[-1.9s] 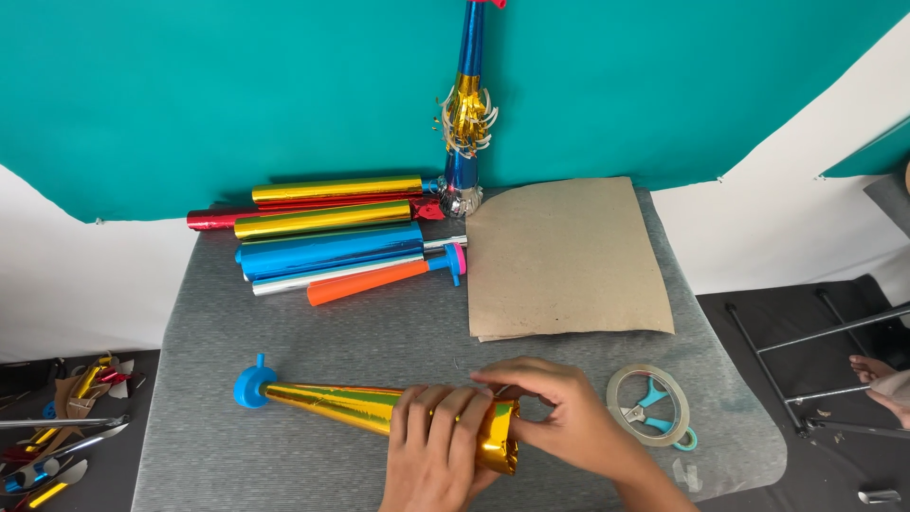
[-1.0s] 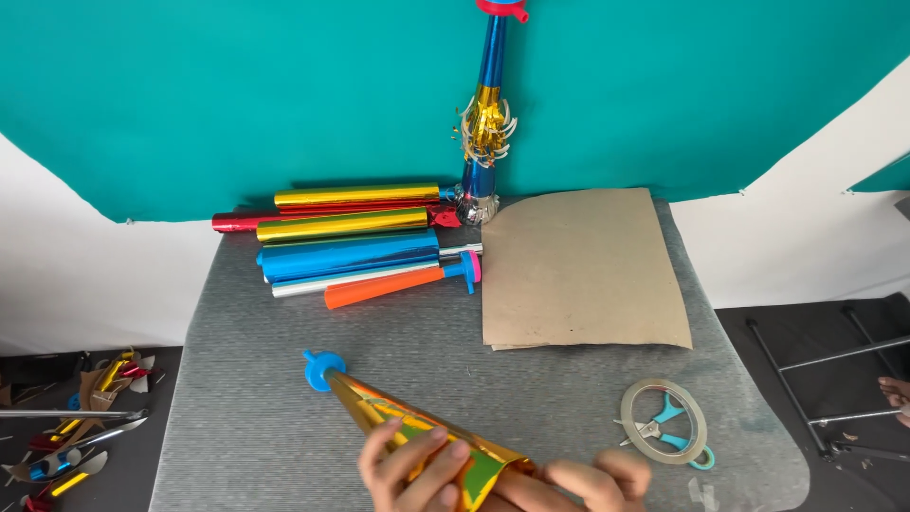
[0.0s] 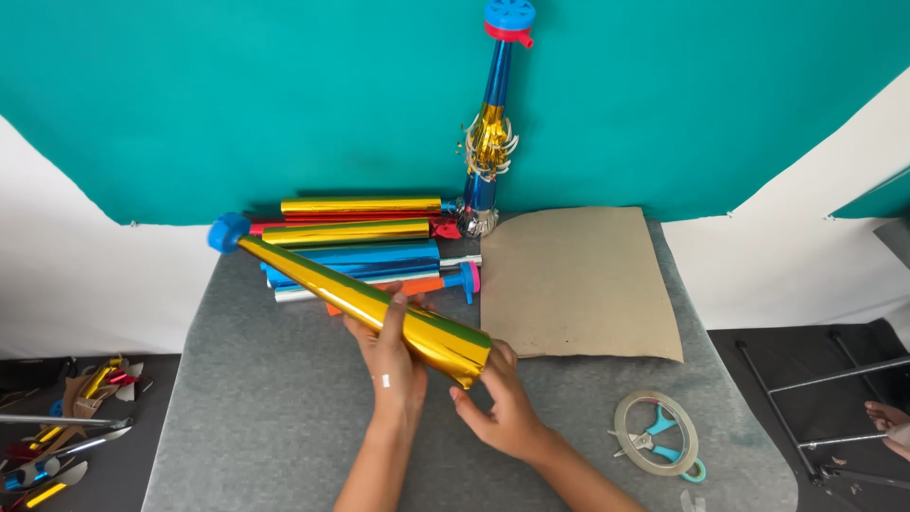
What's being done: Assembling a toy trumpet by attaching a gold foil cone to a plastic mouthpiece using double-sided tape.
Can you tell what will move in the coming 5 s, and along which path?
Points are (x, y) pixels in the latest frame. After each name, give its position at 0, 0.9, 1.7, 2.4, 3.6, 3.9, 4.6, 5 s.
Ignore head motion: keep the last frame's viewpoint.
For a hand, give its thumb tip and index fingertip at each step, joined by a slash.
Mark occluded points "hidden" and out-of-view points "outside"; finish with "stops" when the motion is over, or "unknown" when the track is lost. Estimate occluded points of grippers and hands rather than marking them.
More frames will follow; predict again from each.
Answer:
gold foil toy trumpet with blue mouthpiece: (363, 303) (346, 318) (352, 317) (362, 318) (305, 341) (326, 334) (350, 324) (349, 319)
left hand: (400, 295)/(370, 296) (331, 314)/(342, 292) (346, 323)/(362, 290) (345, 323)/(375, 297) (367, 346)/(357, 315) (376, 343)/(357, 316) (381, 340)/(377, 318) (375, 332)/(368, 312)
right hand: (454, 387)/(452, 352) (450, 392)/(457, 367) (423, 395)/(404, 390) (415, 395)/(423, 376) (462, 359)/(441, 341) (444, 385)/(435, 370) (447, 386)/(449, 367) (438, 390)/(438, 363)

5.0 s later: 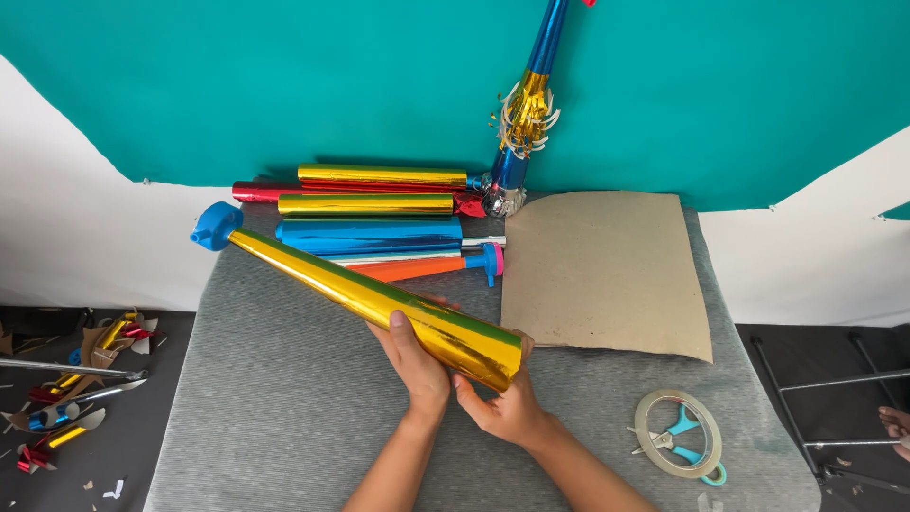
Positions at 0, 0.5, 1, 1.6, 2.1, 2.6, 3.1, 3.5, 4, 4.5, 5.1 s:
gold foil toy trumpet with blue mouthpiece: (370, 299) (389, 302) (362, 297) (391, 303) (397, 305) (393, 301) (397, 292) (409, 293) (405, 289) (410, 295) (391, 281)
left hand: (397, 315)/(390, 291) (397, 314)/(397, 293) (343, 299)/(387, 288) (427, 333)/(420, 303) (448, 338)/(431, 303) (417, 313)/(395, 286) (428, 312)/(402, 280) (445, 319)/(406, 293) (440, 309)/(408, 300) (441, 310)/(411, 268) (398, 311)/(381, 296)
right hand: (458, 377)/(460, 349) (497, 370)/(471, 360) (507, 365)/(500, 348) (479, 342)/(472, 344) (492, 340)/(482, 351) (487, 344)/(500, 342) (482, 349)/(483, 326) (487, 345)/(487, 320) (472, 357)/(488, 312) (473, 362)/(486, 329) (493, 360)/(501, 347)

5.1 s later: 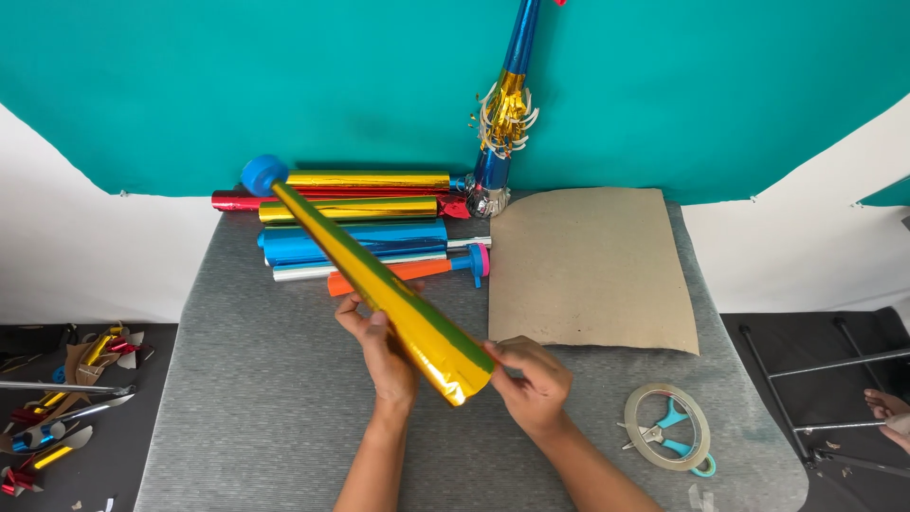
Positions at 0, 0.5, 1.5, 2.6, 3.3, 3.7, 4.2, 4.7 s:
gold foil toy trumpet with blue mouthpiece: (377, 286) (351, 305) (305, 319) (311, 333) (338, 288) (338, 306) (377, 319) (393, 311)
left hand: (385, 316)/(367, 302) (327, 311)/(356, 272) (381, 318)/(312, 309) (430, 332)/(408, 310) (439, 331)/(385, 289) (380, 322)/(376, 294) (486, 367)/(472, 342) (481, 353)/(454, 329)
right hand: (482, 362)/(490, 349) (486, 365)/(494, 343) (474, 361)/(468, 329) (482, 344)/(464, 334) (474, 357)/(459, 336) (498, 367)/(486, 352) (486, 354)/(482, 343) (493, 347)/(488, 332)

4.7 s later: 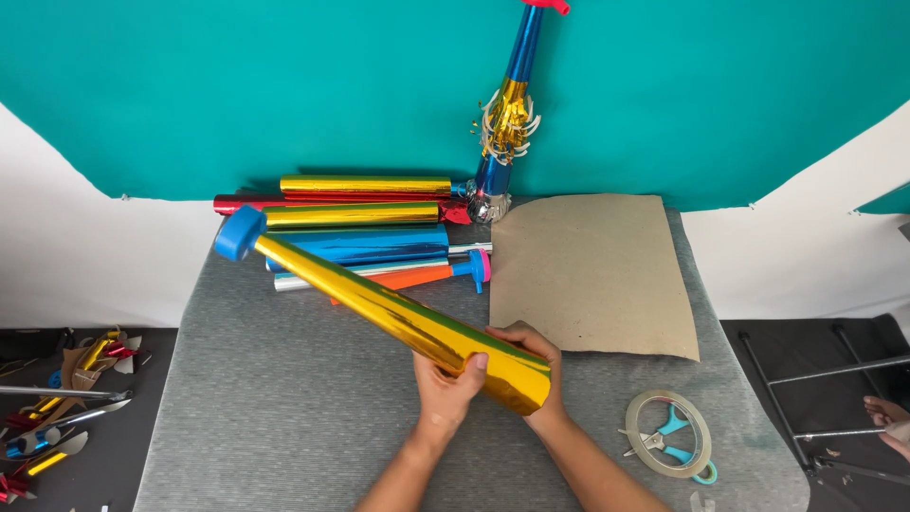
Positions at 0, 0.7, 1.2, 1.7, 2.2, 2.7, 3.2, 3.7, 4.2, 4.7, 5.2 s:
gold foil toy trumpet with blue mouthpiece: (395, 314) (396, 293) (375, 323) (387, 318) (393, 317) (391, 306) (345, 333) (348, 339) (343, 324) (345, 301) (343, 296)
left hand: (484, 357)/(457, 333) (419, 327)/(411, 284) (339, 344)/(401, 295) (367, 345)/(428, 312) (425, 354)/(437, 318) (390, 334)/(416, 287) (301, 367)/(366, 295) (362, 394)/(368, 305) (437, 372)/(426, 325) (468, 366)/(449, 331) (457, 350)/(428, 318)
right hand: (495, 351)/(490, 336) (500, 359)/(499, 340) (485, 401)/(483, 383) (480, 359)/(471, 339) (472, 353)/(488, 341) (515, 354)/(499, 335) (451, 450)/(454, 406) (428, 449)/(426, 421) (488, 409)/(474, 370) (505, 370)/(483, 347) (481, 355)/(472, 345)

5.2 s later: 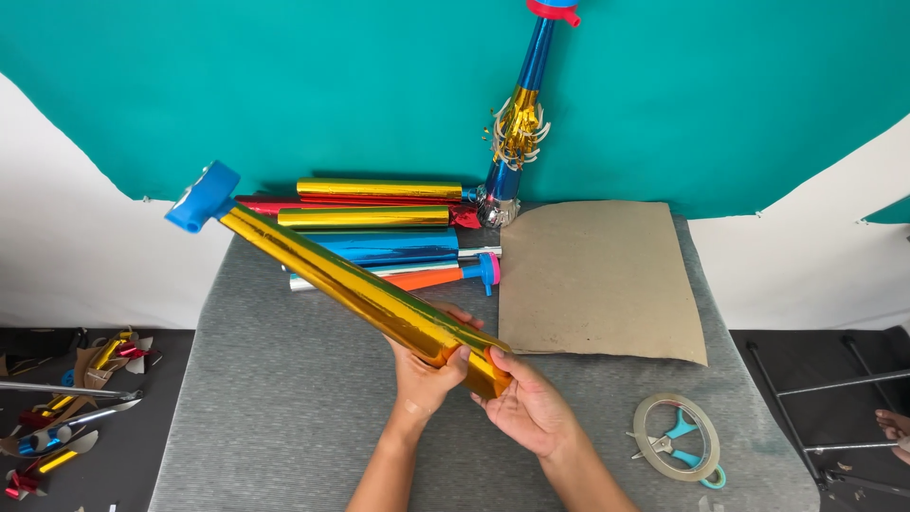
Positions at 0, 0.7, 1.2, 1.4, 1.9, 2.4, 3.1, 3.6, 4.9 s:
gold foil toy trumpet with blue mouthpiece: (358, 293) (341, 305) (316, 312) (325, 300) (365, 285) (351, 290) (356, 263) (491, 280) (473, 276)
left hand: (469, 346)/(441, 314) (439, 340)/(413, 317) (399, 342)/(376, 301) (412, 325)/(366, 295) (414, 322)/(378, 303) (425, 320)/(377, 315) (454, 330)/(397, 300) (492, 353)/(459, 300) (476, 334)/(458, 297)
right hand: (491, 353)/(481, 343) (469, 395)/(462, 371) (480, 376)/(456, 350) (472, 380)/(469, 340) (492, 383)/(482, 356) (466, 386)/(464, 349) (493, 341)/(481, 331) (467, 361)/(484, 315) (463, 387)/(465, 337)

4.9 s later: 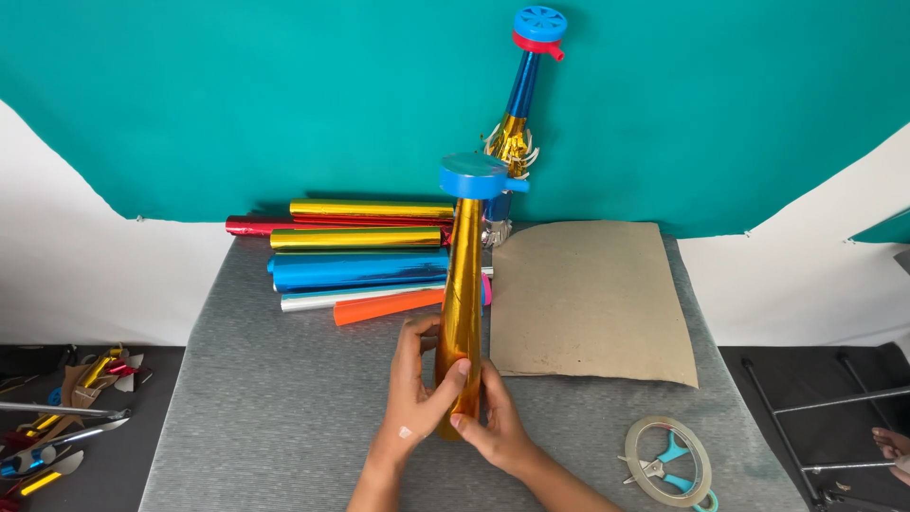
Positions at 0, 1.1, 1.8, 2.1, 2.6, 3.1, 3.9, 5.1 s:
gold foil toy trumpet with blue mouthpiece: (462, 299) (380, 344) (372, 345) (377, 348) (381, 349) (380, 351) (385, 339) (484, 311)
left hand: (464, 359)/(447, 320) (378, 325)/(376, 315) (375, 339)/(368, 318) (383, 339)/(375, 323) (389, 338)/(375, 331) (379, 344)/(370, 338) (387, 346)/(393, 329) (363, 314)/(339, 303)
right hand: (451, 411)/(455, 360) (493, 403)/(454, 356) (451, 420)/(460, 374) (464, 404)/(470, 367) (463, 398)/(465, 363) (460, 397)/(455, 367) (466, 391)/(465, 373) (616, 314)/(599, 289)

